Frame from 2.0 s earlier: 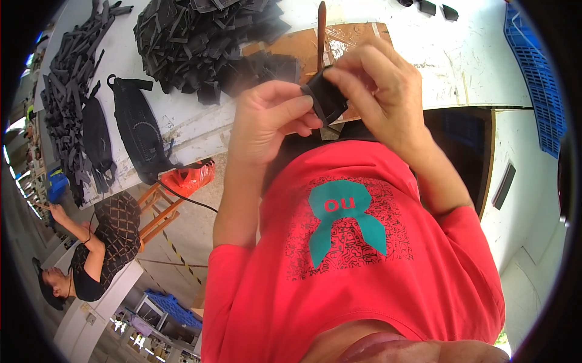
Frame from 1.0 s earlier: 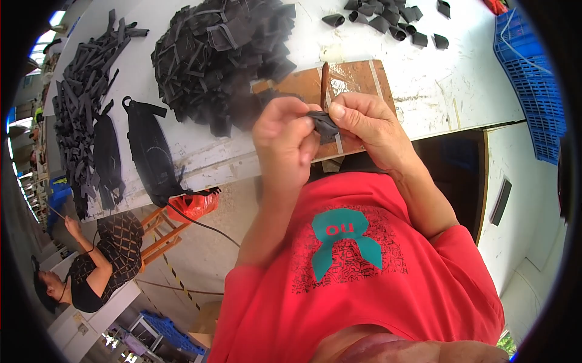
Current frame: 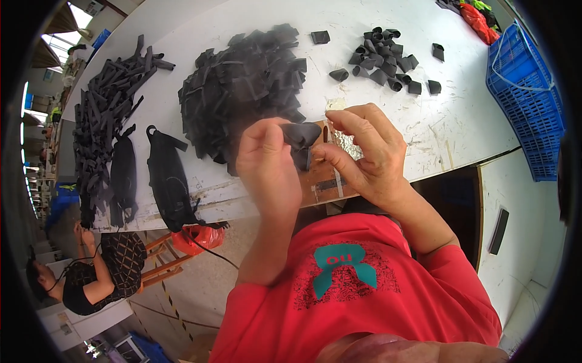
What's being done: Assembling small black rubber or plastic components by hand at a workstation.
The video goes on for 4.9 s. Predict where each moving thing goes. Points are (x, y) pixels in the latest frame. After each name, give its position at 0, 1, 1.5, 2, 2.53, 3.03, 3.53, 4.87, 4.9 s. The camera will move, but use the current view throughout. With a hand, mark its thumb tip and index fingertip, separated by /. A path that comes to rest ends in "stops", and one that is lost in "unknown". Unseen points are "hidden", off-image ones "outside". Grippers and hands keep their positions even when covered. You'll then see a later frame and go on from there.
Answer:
small black fabric sleeve: (301, 135) (313, 139) (312, 144) hidden hidden hidden hidden hidden hidden
small black fabric sleeve: hidden hidden hidden (304, 155) (313, 166) (319, 170) (320, 160) (313, 134) (311, 133)
left hand: (268, 128)/(276, 121) (291, 138)/(293, 129) (313, 145)/(309, 141) (301, 143)/(293, 138) (300, 174)/(304, 170) (311, 176)/(311, 175) (314, 170)/(309, 166) (291, 133)/(299, 120) (282, 134)/(291, 121)
right hand: (321, 147)/(332, 119) (327, 143)/(326, 132) (322, 149)/(324, 139) (383, 74)/(367, 85) (327, 170)/(323, 180) (324, 173)/(323, 171) (332, 167)/(332, 165) (319, 155)/(328, 124) (319, 152)/(327, 125)

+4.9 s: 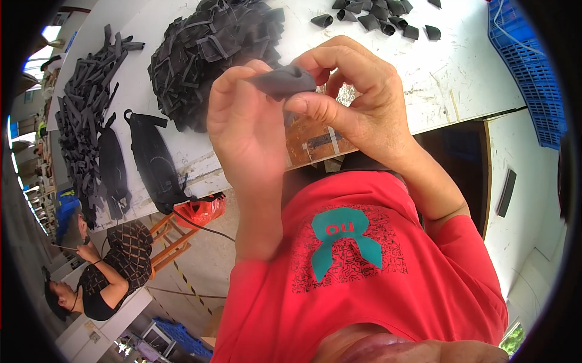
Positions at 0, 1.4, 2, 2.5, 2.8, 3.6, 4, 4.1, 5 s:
small black fabric sleeve: (284, 82) (299, 75) (325, 101) (324, 114) hidden hidden hidden hidden hidden
small black fabric sleeve: hidden hidden hidden hidden (289, 108) (312, 128) (315, 127) (312, 127) (308, 121)
left hand: (247, 88)/(254, 70) (294, 84)/(293, 72) (318, 119)/(308, 115) (324, 129)/(317, 126) (285, 119)/(278, 110) (306, 145)/(304, 139) (309, 137)/(311, 133) (312, 137)/(310, 135) (282, 110)/(284, 94)
right hand: (297, 103)/(304, 70) (311, 80)/(317, 75) (347, 104)/(348, 109) (348, 120)/(347, 113) (408, 20)/(401, 19) (321, 114)/(317, 121) (322, 120)/(319, 125) (324, 119)/(329, 111) (315, 89)/(324, 116)

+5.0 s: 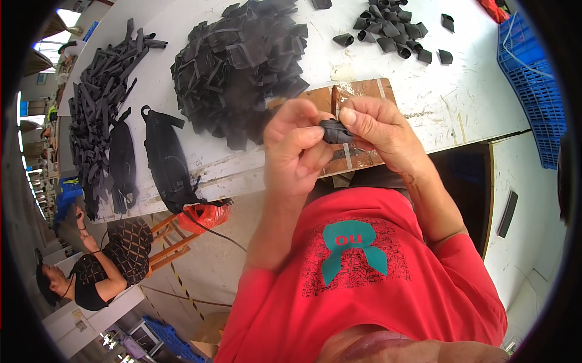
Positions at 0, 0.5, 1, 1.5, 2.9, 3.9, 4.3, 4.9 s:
small black fabric sleeve: (335, 132) (329, 97) (345, 92) (327, 100) (321, 100) hidden hidden hidden
small black fabric sleeve: hidden hidden hidden hidden hidden (292, 132) (336, 140) (333, 137)
left hand: (309, 121)/(313, 105) (293, 82)/(303, 64) (310, 74)/(314, 58) (300, 90)/(309, 74) (319, 104)/(314, 91) (300, 148)/(296, 146) (316, 151)/(312, 140) (334, 145)/(329, 143)
right hand: (342, 104)/(347, 130) (351, 72)/(346, 94) (358, 58)/(350, 83) (328, 72)/(337, 100) (339, 105)/(345, 97) (342, 127)/(338, 137) (338, 128)/(332, 134) (338, 145)/(344, 136)

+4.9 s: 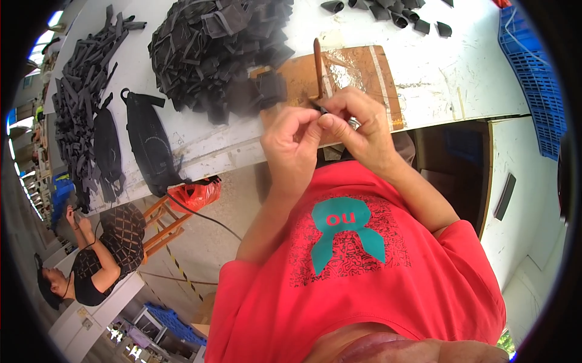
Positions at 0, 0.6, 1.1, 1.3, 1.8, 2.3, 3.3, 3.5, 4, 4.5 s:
small black fabric sleeve: (319, 108) (318, 114) (312, 67) (322, 64) (329, 58) (294, 56) hidden hidden hidden hidden
left hand: (321, 116)/(315, 115) (306, 111)/(300, 96) (289, 70)/(296, 47) (297, 64)/(281, 37) (304, 52)/(314, 42) (254, 61)/(268, 43) (282, 92)/(274, 84) (283, 94)/(272, 90) (274, 106)/(273, 96) (276, 100)/(281, 96)
right hand: (325, 117)/(332, 107) (334, 106)/(332, 110) (320, 37)/(324, 68) (327, 40)/(322, 59) (316, 71)/(333, 62) (314, 75)/(324, 59) (380, 24)/(358, 31) (343, 86)/(335, 101) (322, 115)/(322, 128) (336, 115)/(337, 129)

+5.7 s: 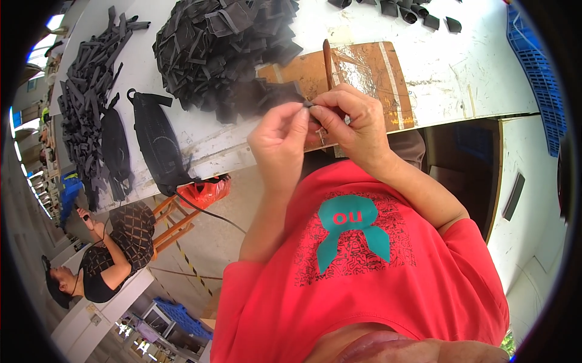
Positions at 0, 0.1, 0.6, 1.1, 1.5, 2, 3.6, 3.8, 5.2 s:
small black fabric sleeve: (310, 109) (311, 109) (330, 108) (326, 78) (329, 66) (303, 70) hidden hidden hidden
small black fabric sleeve: hidden hidden hidden hidden hidden hidden (321, 104) (321, 101) (313, 66)
left hand: (302, 111)/(302, 106) (303, 110)/(300, 104) (322, 114)/(316, 101) (293, 72)/(309, 60) (317, 63)/(307, 33) (272, 76)/(275, 66) (308, 109)/(305, 93) (313, 102)/(308, 89) (278, 75)/(280, 61)
right hand: (318, 113)/(320, 107) (321, 113)/(321, 106) (343, 94)/(343, 107) (324, 43)/(334, 78) (324, 95)/(338, 43) (323, 73)/(332, 65) (331, 95)/(332, 90) (342, 93)/(331, 95) (329, 69)/(337, 66)

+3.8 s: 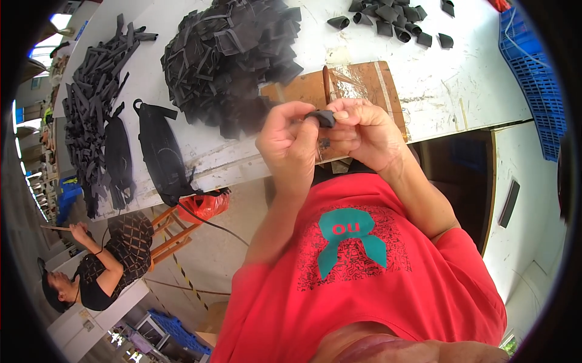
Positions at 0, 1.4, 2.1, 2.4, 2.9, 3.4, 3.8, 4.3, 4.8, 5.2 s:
small black fabric sleeve: (321, 119) (314, 87) hidden hidden hidden hidden hidden hidden hidden hidden
small black fabric sleeve: hidden hidden hidden (313, 109) (324, 116) (319, 80) (319, 84) (319, 83) (309, 85) (311, 80)
left hand: (314, 119)/(309, 107) (283, 95)/(285, 82) (294, 110)/(284, 111) (305, 111)/(307, 112) (321, 122)/(318, 107) (288, 79)/(303, 68) (290, 78)/(299, 60) (292, 78)/(296, 59) (279, 92)/(281, 78) (287, 79)/(288, 64)
right hand: (340, 111)/(330, 113) (329, 90)/(335, 86) (336, 109)/(330, 120) (318, 123)/(321, 123) (338, 108)/(337, 109) (322, 52)/(320, 87) (321, 59)/(326, 89) (325, 92)/(332, 64) (326, 90)/(335, 84) (330, 87)/(340, 83)

